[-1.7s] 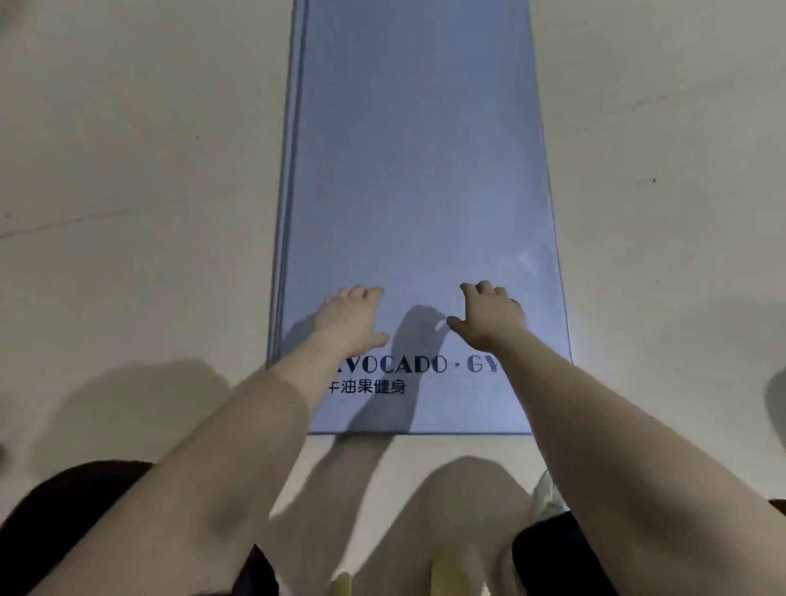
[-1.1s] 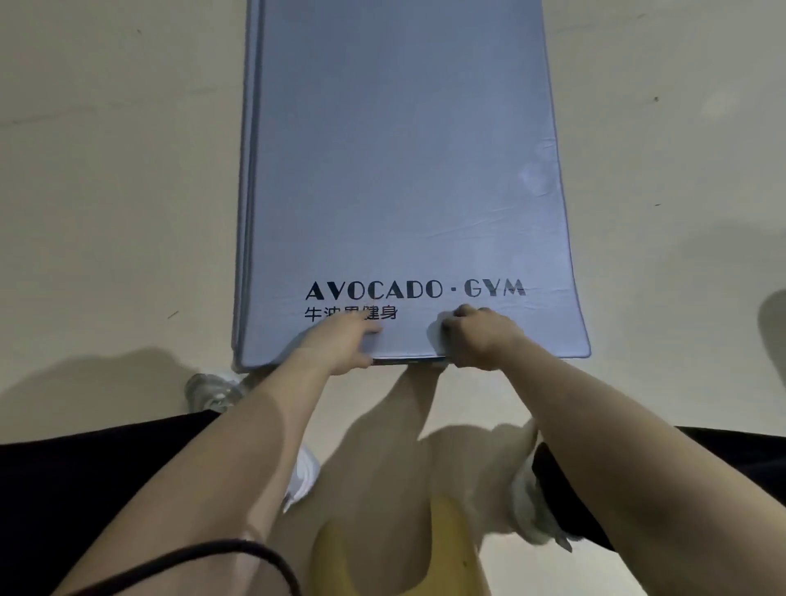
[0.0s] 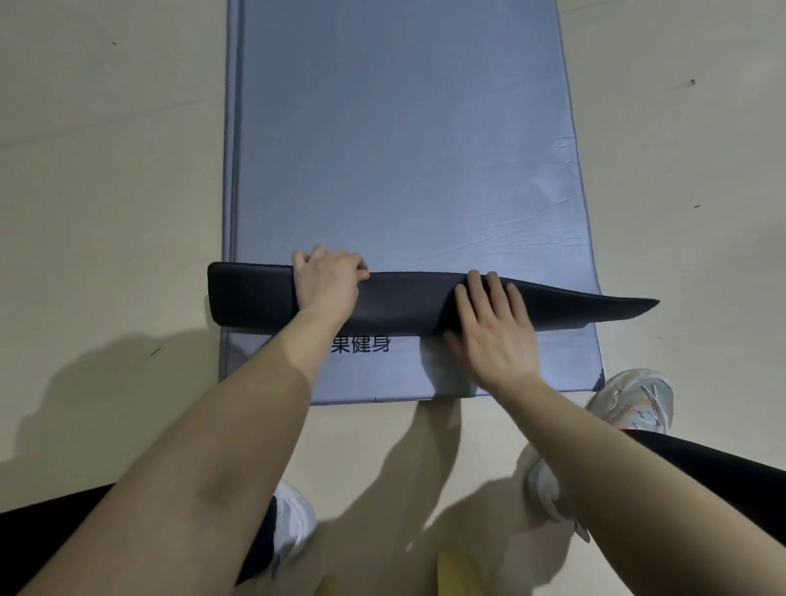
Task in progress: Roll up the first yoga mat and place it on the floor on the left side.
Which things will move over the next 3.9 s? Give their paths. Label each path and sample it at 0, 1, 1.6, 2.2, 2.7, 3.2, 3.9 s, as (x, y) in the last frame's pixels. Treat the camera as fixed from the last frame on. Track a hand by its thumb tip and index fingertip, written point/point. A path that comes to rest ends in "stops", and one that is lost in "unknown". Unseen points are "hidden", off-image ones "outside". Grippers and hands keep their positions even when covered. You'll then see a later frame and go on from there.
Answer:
blue-grey yoga mat with black underside: (405, 166) (401, 149) (399, 148) (406, 152) (406, 133) (402, 156) (400, 131)
left hand: (362, 271)/(358, 271) (349, 276)/(327, 277) (362, 303)/(352, 238) (361, 283)/(344, 245) (378, 284)/(364, 202) (354, 332)/(362, 268) (351, 266)/(344, 182)
right hand: (462, 323)/(468, 293) (441, 274)/(480, 284) (446, 299)/(452, 243) (453, 322)/(461, 271) (462, 275)/(472, 199) (467, 352)/(455, 273) (443, 261)/(448, 180)

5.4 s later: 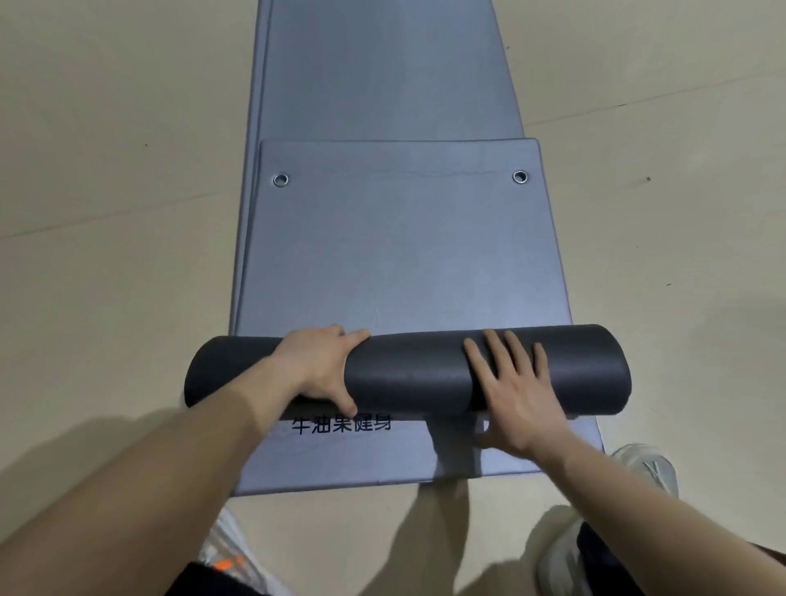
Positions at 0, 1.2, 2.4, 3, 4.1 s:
blue-grey yoga mat with black underside: (409, 307) (405, 339) (395, 334) (316, 339) (29, 421)
left hand: (359, 420)/(368, 333) (368, 401)/(371, 313) (363, 368)/(347, 282) (271, 348)/(210, 326) (8, 480)/(1, 465)
right hand: (474, 444)/(470, 341) (456, 437)/(450, 327) (462, 393)/(456, 289) (338, 393)/(368, 318) (11, 538)/(70, 505)

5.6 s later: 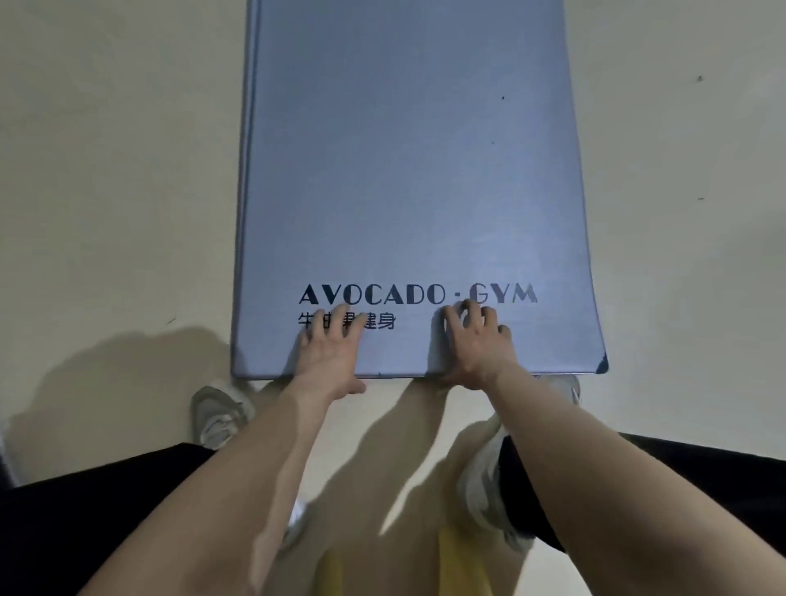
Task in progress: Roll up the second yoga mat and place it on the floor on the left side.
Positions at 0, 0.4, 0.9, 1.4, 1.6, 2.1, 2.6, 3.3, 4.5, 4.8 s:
blue-grey yoga mat with black underside: (411, 178) (414, 144) (410, 154) (410, 134) (410, 138) (408, 121) (408, 135) (407, 137) (414, 167) (415, 171)
left hand: (364, 388)/(359, 317) (350, 311)/(342, 309) (359, 327)/(344, 279) (362, 263)/(347, 249) (389, 318)/(372, 245) (361, 270)/(366, 223) (364, 262)/(352, 218) (369, 299)/(374, 244) (363, 323)/(374, 258) (375, 298)/(370, 240)
right hand: (446, 377)/(451, 318) (458, 300)/(467, 282) (463, 330)/(466, 280) (445, 265)/(472, 273) (445, 248)/(469, 239) (441, 272)/(447, 231) (431, 283)/(447, 222) (467, 297)/(453, 235) (466, 322)/(459, 251) (452, 326)/(459, 240)

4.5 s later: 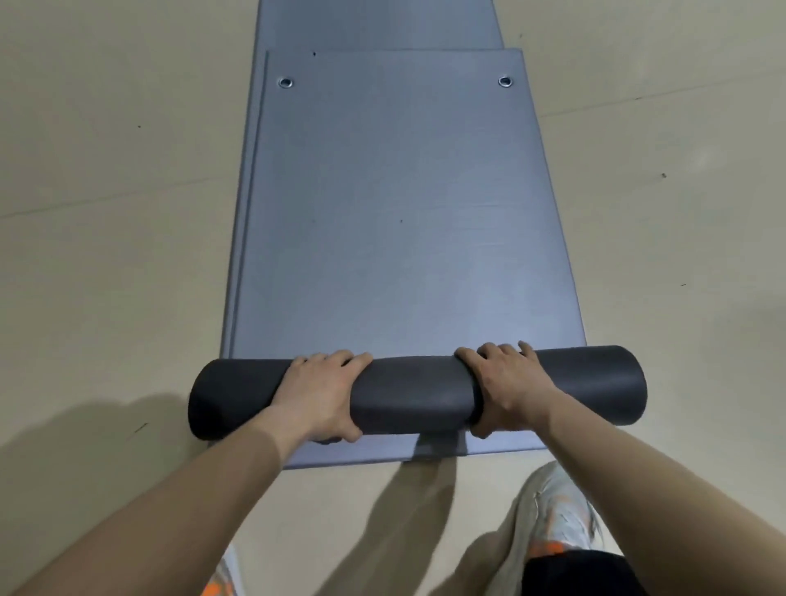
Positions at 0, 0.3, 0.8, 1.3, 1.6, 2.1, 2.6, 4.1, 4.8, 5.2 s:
blue-grey yoga mat with black underside: (408, 264) (409, 269) (408, 238) (413, 287) (414, 271) (410, 283) (408, 304) (392, 281) (395, 331) (388, 273)
left hand: (357, 433)/(369, 357) (371, 406)/(365, 339) (376, 364)/(357, 274) (369, 411)/(370, 328) (369, 395)/(353, 303) (375, 390)/(364, 320) (362, 354)/(361, 302) (360, 355)/(345, 258) (371, 411)/(347, 301) (357, 285)/(312, 233)
right hand: (468, 427)/(456, 348) (454, 432)/(457, 339) (456, 364)/(453, 285) (467, 444)/(458, 341) (449, 392)/(452, 296) (458, 388)/(457, 322) (467, 425)/(459, 325) (452, 344)/(438, 252) (440, 376)/(430, 279) (449, 319)/(430, 230)

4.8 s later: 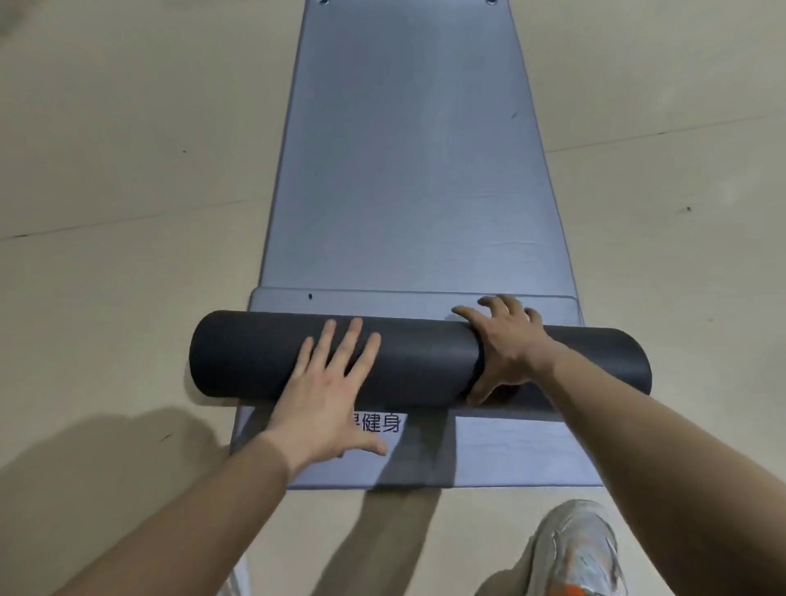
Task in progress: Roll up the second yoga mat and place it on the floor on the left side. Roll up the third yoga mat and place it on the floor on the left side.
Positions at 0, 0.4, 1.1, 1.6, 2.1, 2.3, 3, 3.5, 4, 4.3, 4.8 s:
blue-grey yoga mat with black underside: (418, 356) (412, 299) (262, 395) (16, 470) outside outside (21, 577) (21, 577) hidden hidden hidden
blue-grey yoga mat with black underside: (415, 184) (415, 184) (415, 184) (415, 184) (415, 184) (415, 184) (428, 315) (421, 274) stops
left hand: (390, 434)/(371, 325) (381, 308)/(339, 257) (290, 413)/(258, 403) (58, 479)/(62, 462) outside outside (367, 490)/(378, 418) (358, 374)/(354, 372) (371, 423)/(359, 384) (372, 403)/(348, 400) (387, 427)/(381, 374)
right hand: (459, 403)/(451, 305) (469, 346)/(453, 257) (294, 423)/(321, 372) (47, 490)/(122, 434) outside outside/(56, 459) (472, 490)/(461, 431) (472, 383)/(483, 372) (469, 413)/(473, 382) (458, 412)/(487, 403) (449, 383)/(472, 371)

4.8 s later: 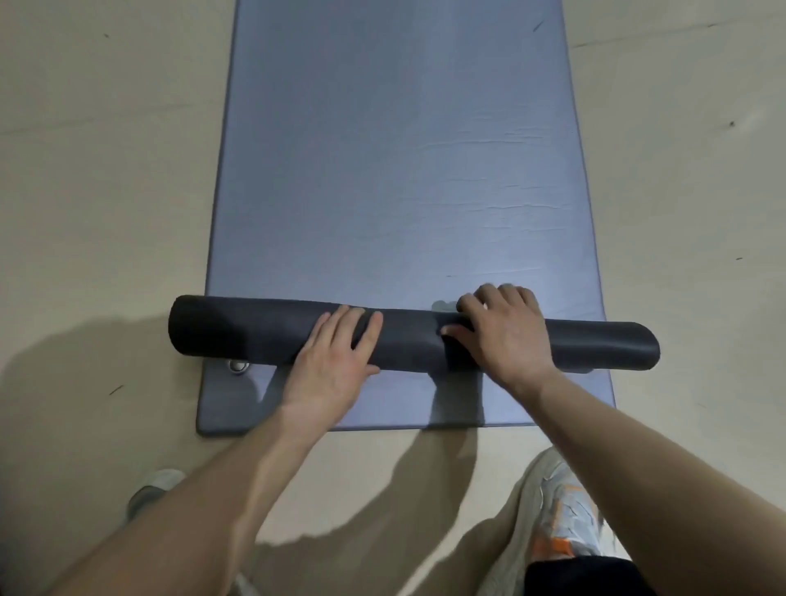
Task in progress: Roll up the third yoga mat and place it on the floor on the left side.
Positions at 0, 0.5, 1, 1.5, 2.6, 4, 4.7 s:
blue-grey yoga mat with black underside: (403, 190) (405, 165) (407, 173) (406, 158) (404, 163) (375, 232) (370, 189)
left hand: (370, 377)/(363, 319) (362, 334)/(364, 276) (368, 340)/(351, 299) (365, 318)/(361, 238) (367, 306)/(359, 222) (341, 402)/(326, 309) (322, 314)/(309, 235)
right hand: (441, 330)/(469, 316) (442, 333)/(449, 270) (463, 365)/(449, 308) (474, 331)/(469, 261) (480, 297)/(463, 233) (455, 378)/(434, 299) (463, 318)/(446, 222)

